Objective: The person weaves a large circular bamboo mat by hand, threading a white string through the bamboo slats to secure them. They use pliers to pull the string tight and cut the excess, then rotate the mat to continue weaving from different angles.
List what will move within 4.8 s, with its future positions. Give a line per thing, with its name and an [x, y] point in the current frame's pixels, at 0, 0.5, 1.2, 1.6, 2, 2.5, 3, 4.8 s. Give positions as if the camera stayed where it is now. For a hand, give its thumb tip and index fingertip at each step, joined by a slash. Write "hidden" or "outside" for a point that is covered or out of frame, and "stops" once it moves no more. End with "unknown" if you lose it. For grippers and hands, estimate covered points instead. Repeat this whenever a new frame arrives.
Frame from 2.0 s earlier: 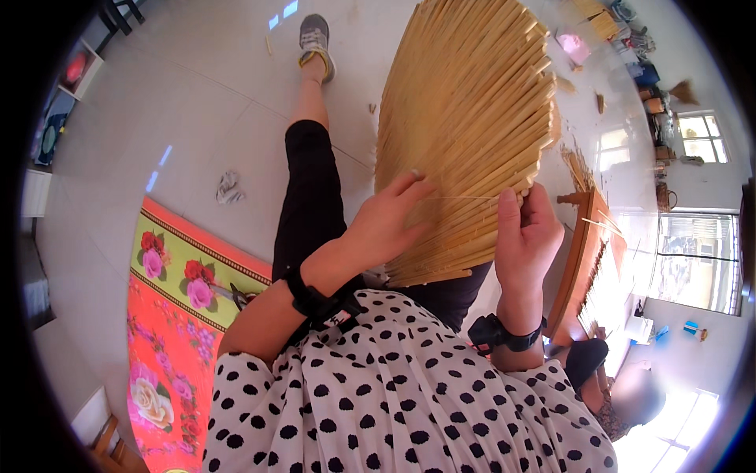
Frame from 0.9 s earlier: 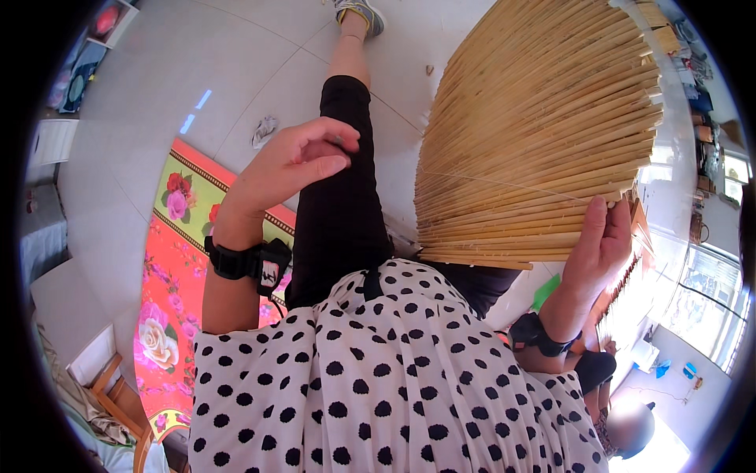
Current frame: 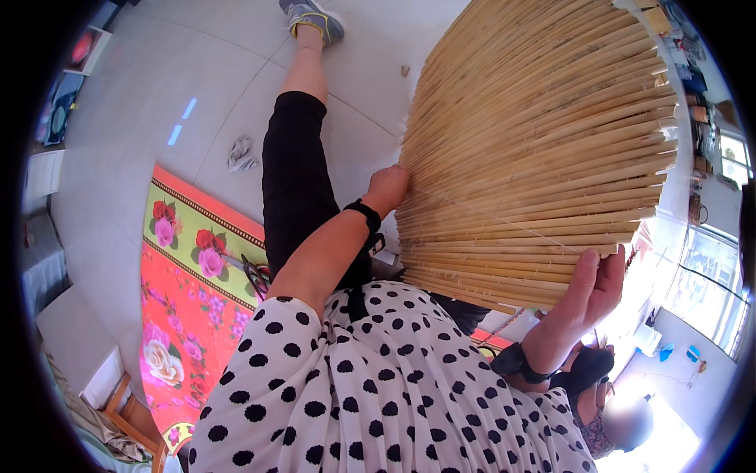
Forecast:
large round bamboo mat: [529, 160] [533, 171] [574, 190] [570, 188] [576, 185] [567, 197] [556, 200] [538, 128]
white string with needle: [496, 220] [497, 215] [521, 215] [525, 230] [520, 250] [500, 265] [506, 283] hidden
left hand: [398, 188]/[398, 184] [396, 160]/[393, 163] [511, 190]/[516, 191] [523, 218]/[525, 210] [510, 223]/[537, 215] [486, 194]/[494, 191] [475, 208]/[472, 198] [489, 184]/[482, 183]
right hand: [594, 247]/[595, 234] [589, 244]/[591, 228] [538, 255]/[604, 231] [543, 255]/[555, 244] [547, 254]/[554, 245] [534, 268]/[563, 250] [541, 277]/[599, 250] [546, 210]/[569, 164]

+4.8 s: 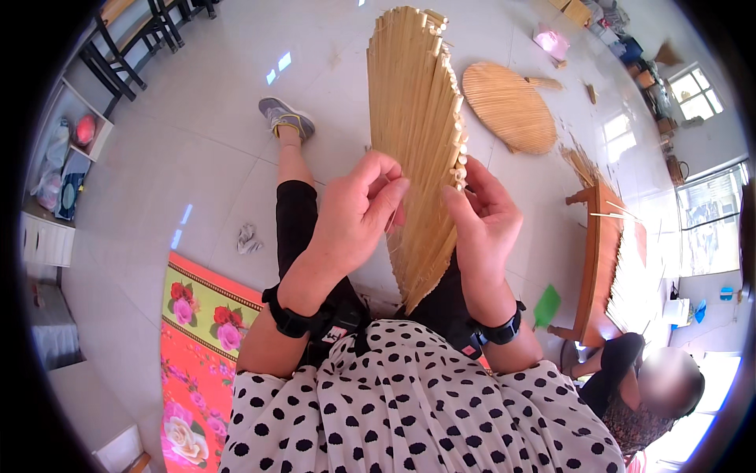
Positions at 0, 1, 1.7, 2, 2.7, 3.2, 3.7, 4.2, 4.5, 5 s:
large round bamboo mat: [416, 142] [410, 158] [413, 155] [415, 157] [427, 155] [436, 159] [433, 159] [434, 159] stops
white string with needle: hidden [429, 220] [436, 223] [440, 224] [443, 221] [443, 225] stops
left hand: [403, 186]/[399, 188] [398, 230]/[407, 220] [405, 234]/[413, 224] [407, 235]/[417, 225] [411, 231]/[420, 223] [406, 241]/[415, 233] [418, 241]/[424, 231] [415, 240]/[425, 231] stops
right hand: [450, 190]/[462, 159] [460, 240]/[479, 207] [464, 248]/[482, 215] [463, 248]/[481, 215] [458, 252]/[475, 213] [466, 249]/[485, 213] [465, 248]/[485, 212] [463, 252]/[483, 216] stops

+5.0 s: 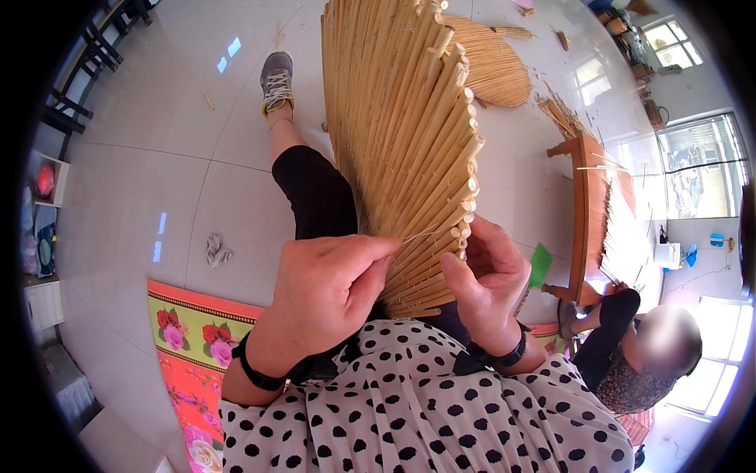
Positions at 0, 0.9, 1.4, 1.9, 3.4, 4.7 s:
large round bamboo mat: [399, 148] [397, 151] [357, 140] [375, 145] [402, 145] [335, 145]
left hand: [378, 253]/[395, 243] [369, 254]/[385, 242] [287, 253]/[302, 239] [281, 258]/[288, 247] [366, 242]/[383, 230] [289, 259]/[292, 250]
right hand: [440, 260]/[458, 209] [426, 264]/[448, 207] [381, 309]/[384, 218] [401, 324]/[389, 220] [441, 293]/[462, 211] [390, 323]/[373, 235]

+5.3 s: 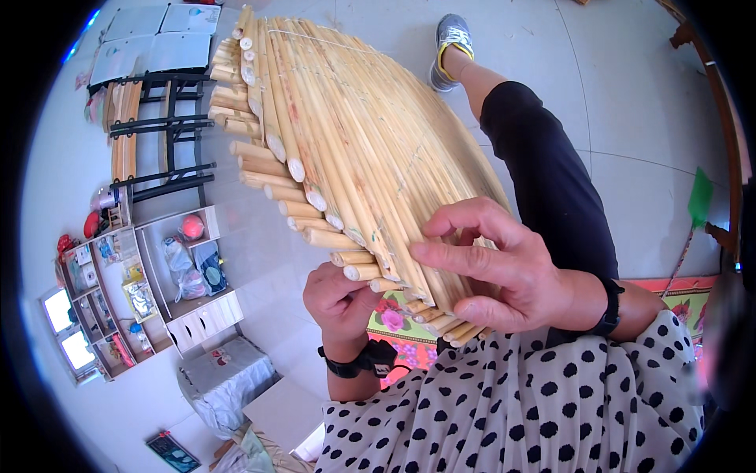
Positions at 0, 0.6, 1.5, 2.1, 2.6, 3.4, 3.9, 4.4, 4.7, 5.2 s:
large round bamboo mat: [366, 166] [387, 155] [386, 138] [384, 142] [386, 151] [387, 158] [408, 122] [454, 145] [456, 147] [453, 128]
white string with needle: hidden hidden hidden hidden hidden hidden hidden [480, 209] [493, 193] [485, 203]
left hand: [387, 270]/[381, 260] [404, 261]/[401, 255] [401, 257]/[401, 239] [405, 263]/[400, 234] [401, 265]/[386, 236] [410, 262]/[411, 243] [458, 239]/[456, 222] [368, 200]/[364, 188] [418, 291]/[412, 287] [455, 298]/[451, 298]
right hand: [454, 314]/[424, 250] [462, 308]/[450, 235] [449, 302]/[439, 238] [449, 308]/[435, 243] [436, 308]/[423, 249] [441, 292]/[469, 246] [472, 257]/[506, 249] [539, 190]/[569, 224] [552, 154]/[587, 179] [550, 171]/[584, 202]

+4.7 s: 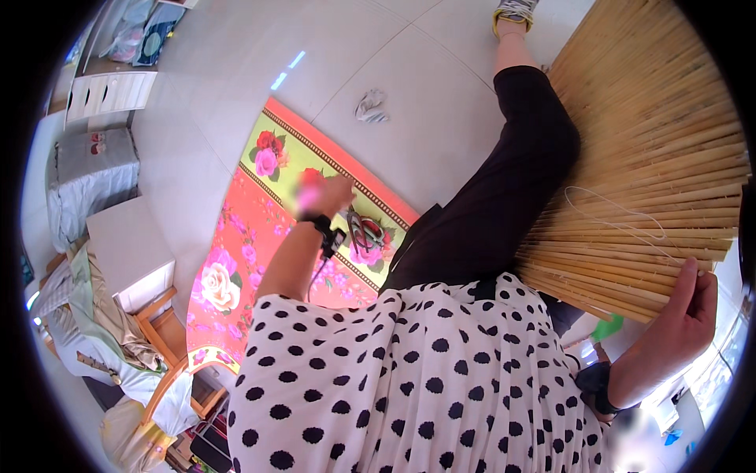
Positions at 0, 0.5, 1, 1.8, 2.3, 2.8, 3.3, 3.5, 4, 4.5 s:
large round bamboo mat: [632, 171] [653, 170] [662, 183] [666, 173] [670, 169] [664, 172] stops
white string with needle: [620, 219] [617, 220] [623, 232] hidden hidden [624, 223] [645, 251] stops
dark metal pliers: [351, 215] [352, 222] [436, 143] [657, 240] [670, 237] [609, 139] [654, 220] [654, 226] [669, 240] [645, 224]
left hand: [355, 195]/[350, 187] [373, 226]/[367, 222] [427, 171]/[427, 160] [600, 234]/[609, 228] [610, 209]/[617, 198] [588, 145]/[597, 150] [594, 208]/[604, 204] [598, 212]/[609, 211] [596, 215]/[616, 211] [559, 213]/[578, 202]
right hand: [692, 258]/[682, 278] [677, 258]/[672, 285] [665, 260]/[662, 287] [665, 260]/[665, 293] [672, 257]/[669, 288] [666, 256]/[667, 291] [664, 253]/[665, 288] [664, 255]/[665, 290] [663, 254]/[665, 291] [651, 246]/[657, 284]

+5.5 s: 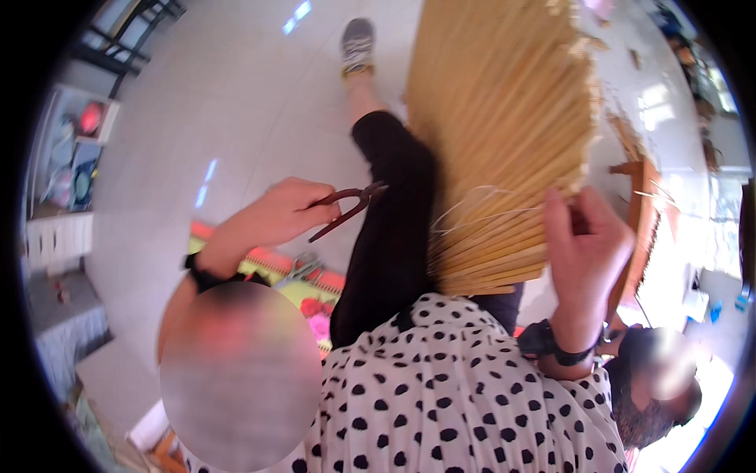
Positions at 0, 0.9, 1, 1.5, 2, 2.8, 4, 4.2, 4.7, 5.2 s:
large round bamboo mat: [499, 142] [495, 121] [494, 118] [503, 118] [513, 131] [514, 126] [512, 126] [512, 126] [510, 125] [490, 114]
white string with needle: [484, 207] hidden hidden hidden [533, 209] [542, 208] [539, 208] [539, 208] [541, 211] [486, 203]
left hand: [331, 209]/[328, 215] [478, 169]/[485, 155] [509, 192]/[505, 183] [509, 203]/[499, 199] [479, 207]/[482, 201] [496, 202]/[505, 193] [487, 202]/[498, 194] [487, 200]/[498, 193] [483, 206]/[493, 200] [439, 192]/[462, 186]

